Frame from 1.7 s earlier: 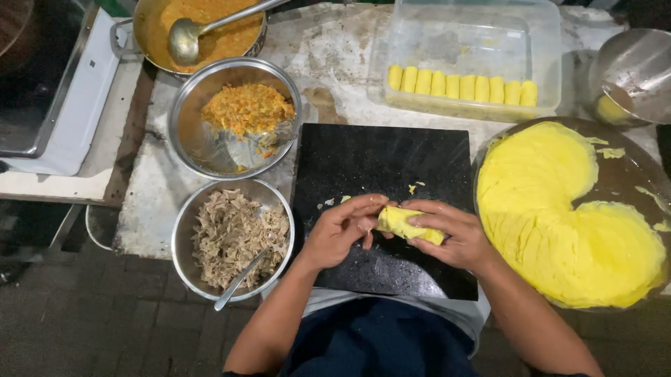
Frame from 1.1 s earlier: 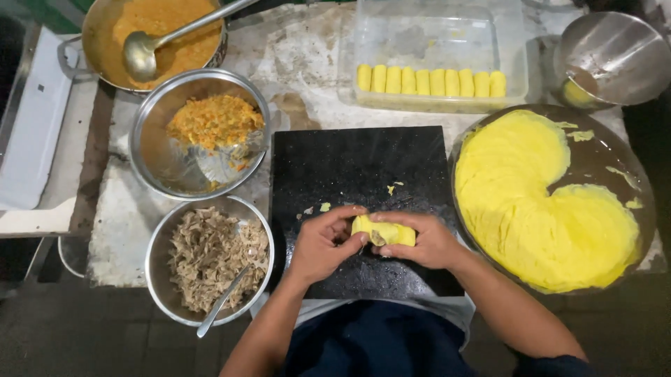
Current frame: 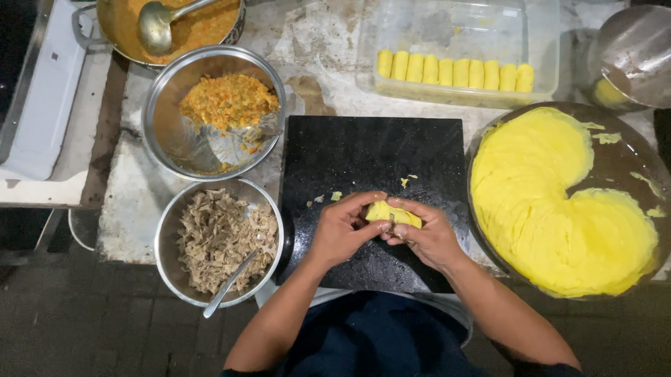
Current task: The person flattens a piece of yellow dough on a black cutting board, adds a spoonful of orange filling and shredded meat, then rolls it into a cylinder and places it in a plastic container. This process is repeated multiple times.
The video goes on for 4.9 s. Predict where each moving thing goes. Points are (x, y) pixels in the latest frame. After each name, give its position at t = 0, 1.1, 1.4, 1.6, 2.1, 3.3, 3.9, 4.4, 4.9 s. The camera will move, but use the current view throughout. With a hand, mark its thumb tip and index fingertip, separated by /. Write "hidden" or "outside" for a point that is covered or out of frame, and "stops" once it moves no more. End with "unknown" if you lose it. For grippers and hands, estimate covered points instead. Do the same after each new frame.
yellow filled roll: (393, 216) (392, 31) (385, 38) stops
thin round yellow dough wrapper: (610, 228) (610, 228) (610, 228) (610, 228) (610, 228) (613, 233) (617, 228) (608, 225) (633, 207)
left hand: (387, 226)/(381, 193) (349, 261)/(348, 258) (350, 259)/(349, 257) (349, 258)/(349, 258) (357, 271)/(349, 258) (588, 256)/(575, 250) (604, 249)/(589, 248) (589, 255)/(603, 238) (647, 190)/(648, 189)
right hand: (393, 231)/(390, 202) (386, 40)/(385, 15) (382, 44)/(383, 21) (391, 27)/(393, 23) (391, 39)/(399, 25) (595, 266)/(598, 265) (627, 264)/(623, 255) (644, 254)/(640, 248) outside

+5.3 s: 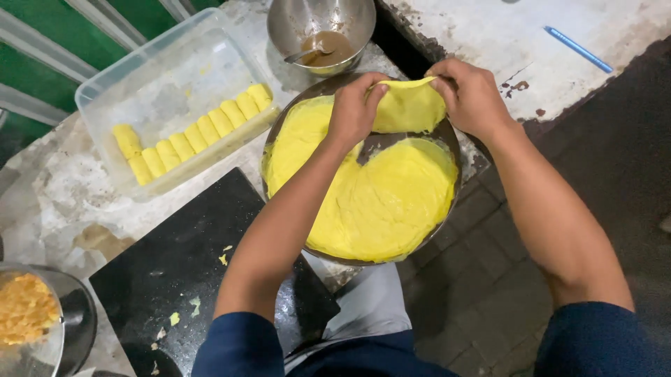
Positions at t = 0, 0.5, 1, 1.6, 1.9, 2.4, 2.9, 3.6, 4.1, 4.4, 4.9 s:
thin round yellow dough wrapper: (406, 105) (307, 180) (166, 318) (204, 368) (217, 331) (223, 338) (217, 322) (204, 327) stops
metal spoon: (59, 316) (59, 316) (59, 316) (59, 316) (59, 316) (59, 316) (59, 316) (59, 316) (59, 316) (57, 325) outside
left hand: (383, 85)/(388, 83) (264, 185)/(269, 175) (159, 366)/(157, 352) outside/(161, 350) (190, 350)/(191, 339) outside/(183, 360) (176, 358)/(167, 344) outside outside outside outside
right hand: (432, 80)/(428, 72) (325, 163)/(317, 155) (165, 292)/(158, 298) (178, 373)/(154, 355) (221, 367)/(168, 310) (238, 319)/(233, 314) (179, 304)/(178, 299) (227, 334)/(221, 328) outside (30, 342)/(45, 321) (4, 330)/outside

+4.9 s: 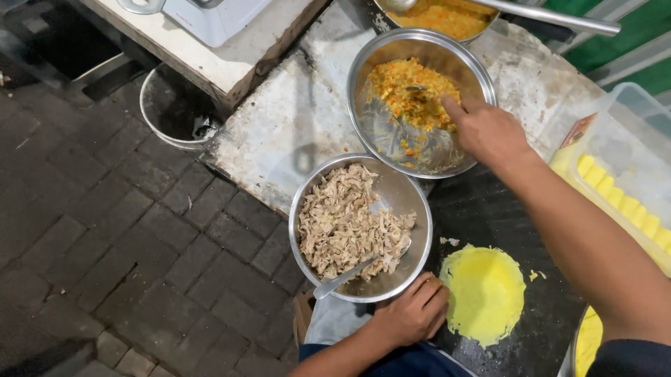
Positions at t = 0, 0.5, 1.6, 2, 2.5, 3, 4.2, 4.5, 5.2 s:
metal spoon: (435, 96) (426, 111) (494, 316) (492, 324) (505, 242) (445, 155) stops
spoonful of orange filling: hidden (411, 113) (497, 318) (497, 324) (506, 328) (498, 330) (488, 322) (492, 322) (484, 320)
left hand: (450, 303)/(448, 294) (449, 304)/(448, 293) (495, 338)/(509, 334) (500, 338)/(509, 330) (503, 339)/(506, 330) (489, 328)/(498, 320) (474, 312)/(484, 311) (490, 330)/(494, 316) (451, 313)/(482, 308)
right hand: (465, 125)/(446, 97) (442, 131)/(430, 125) (530, 347)/(516, 329) (524, 359)/(512, 343) (536, 274)/(530, 259) (506, 232)/(523, 206) (499, 338)/(504, 337) (496, 334)/(501, 332) (613, 266)/(618, 275)

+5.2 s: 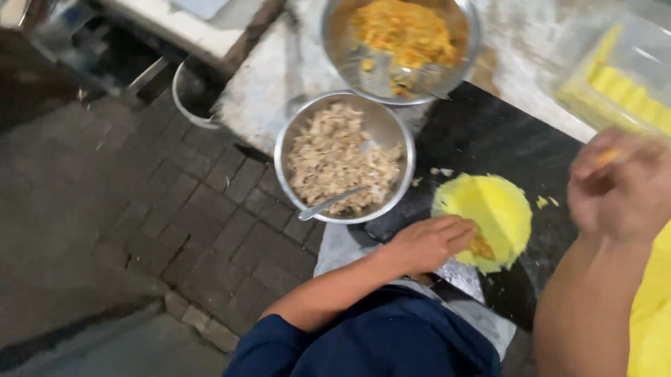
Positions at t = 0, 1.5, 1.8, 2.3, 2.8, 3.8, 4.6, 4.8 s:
pinch of shredded meat: hidden (440, 157) (479, 225) (487, 234) (490, 237) (486, 238) (492, 239) (496, 243)
left hand: (446, 243)/(475, 233) (445, 251)/(446, 241) (476, 239)/(482, 208) (471, 229)/(486, 227) (472, 233)/(489, 236) (472, 228)/(489, 230) (484, 229)/(495, 230) (492, 235)/(502, 240)
right hand: (599, 163)/(605, 171) (444, 163)/(445, 141) (479, 229)/(487, 213) (496, 245)/(493, 231) (492, 251)/(489, 241) (500, 259)/(505, 249) (483, 267)/(499, 260) (477, 260)/(500, 253)

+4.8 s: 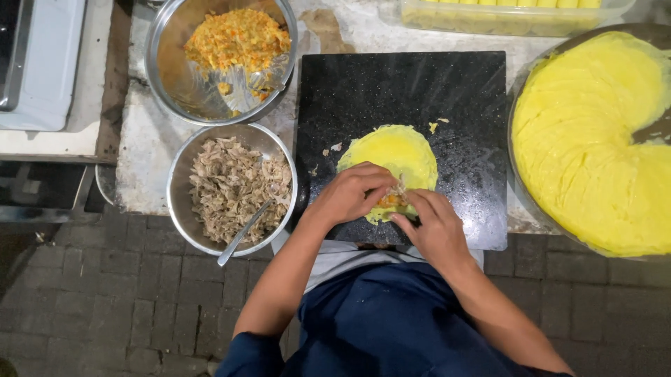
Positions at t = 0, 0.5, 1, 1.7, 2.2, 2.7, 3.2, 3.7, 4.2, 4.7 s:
pinch of shredded meat: (397, 191) (403, 197) (393, 195) hidden hidden (377, 203) (381, 190) (392, 192) stops
small scrap of meat and filling: hidden (409, 202) (438, 189) (306, 113) (207, 82) hidden hidden hidden hidden hidden
left hand: (387, 187)/(396, 187) (399, 201)/(409, 195) (386, 196)/(397, 190) (414, 203)/(410, 198) (398, 210)/(400, 198) (374, 213)/(383, 210) (361, 196)/(364, 186) (377, 204)/(382, 195) (384, 214)/(378, 214) (387, 210)/(380, 209)
right hand: (394, 213)/(407, 197) (404, 206)/(406, 200) (439, 195)/(440, 181) (308, 121)/(311, 103) (222, 94)/(212, 71) (279, 69)/(270, 65) (419, 208)/(415, 193) (417, 211)/(410, 195) (391, 212)/(396, 210) (388, 218)/(398, 211)

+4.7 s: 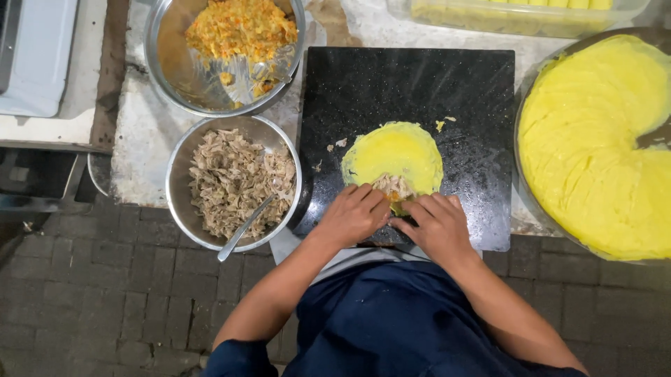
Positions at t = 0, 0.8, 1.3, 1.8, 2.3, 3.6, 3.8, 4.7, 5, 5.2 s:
left hand: (391, 207)/(384, 206) (391, 202)/(392, 186) (391, 210)/(399, 179) (390, 204)/(394, 190) (389, 192)/(394, 183) (395, 189)/(396, 172) (390, 192)/(390, 166) (379, 186)/(385, 178) (386, 192)/(388, 186) (387, 191)/(388, 182)
right hand: (392, 215)/(403, 208) (388, 212)/(399, 180) (397, 207)/(398, 189) (400, 200)/(396, 186) (402, 221)/(407, 178) (401, 192)/(400, 174) (402, 193)/(400, 172) (411, 186)/(408, 180) (402, 197)/(403, 189) (408, 190)/(407, 181)

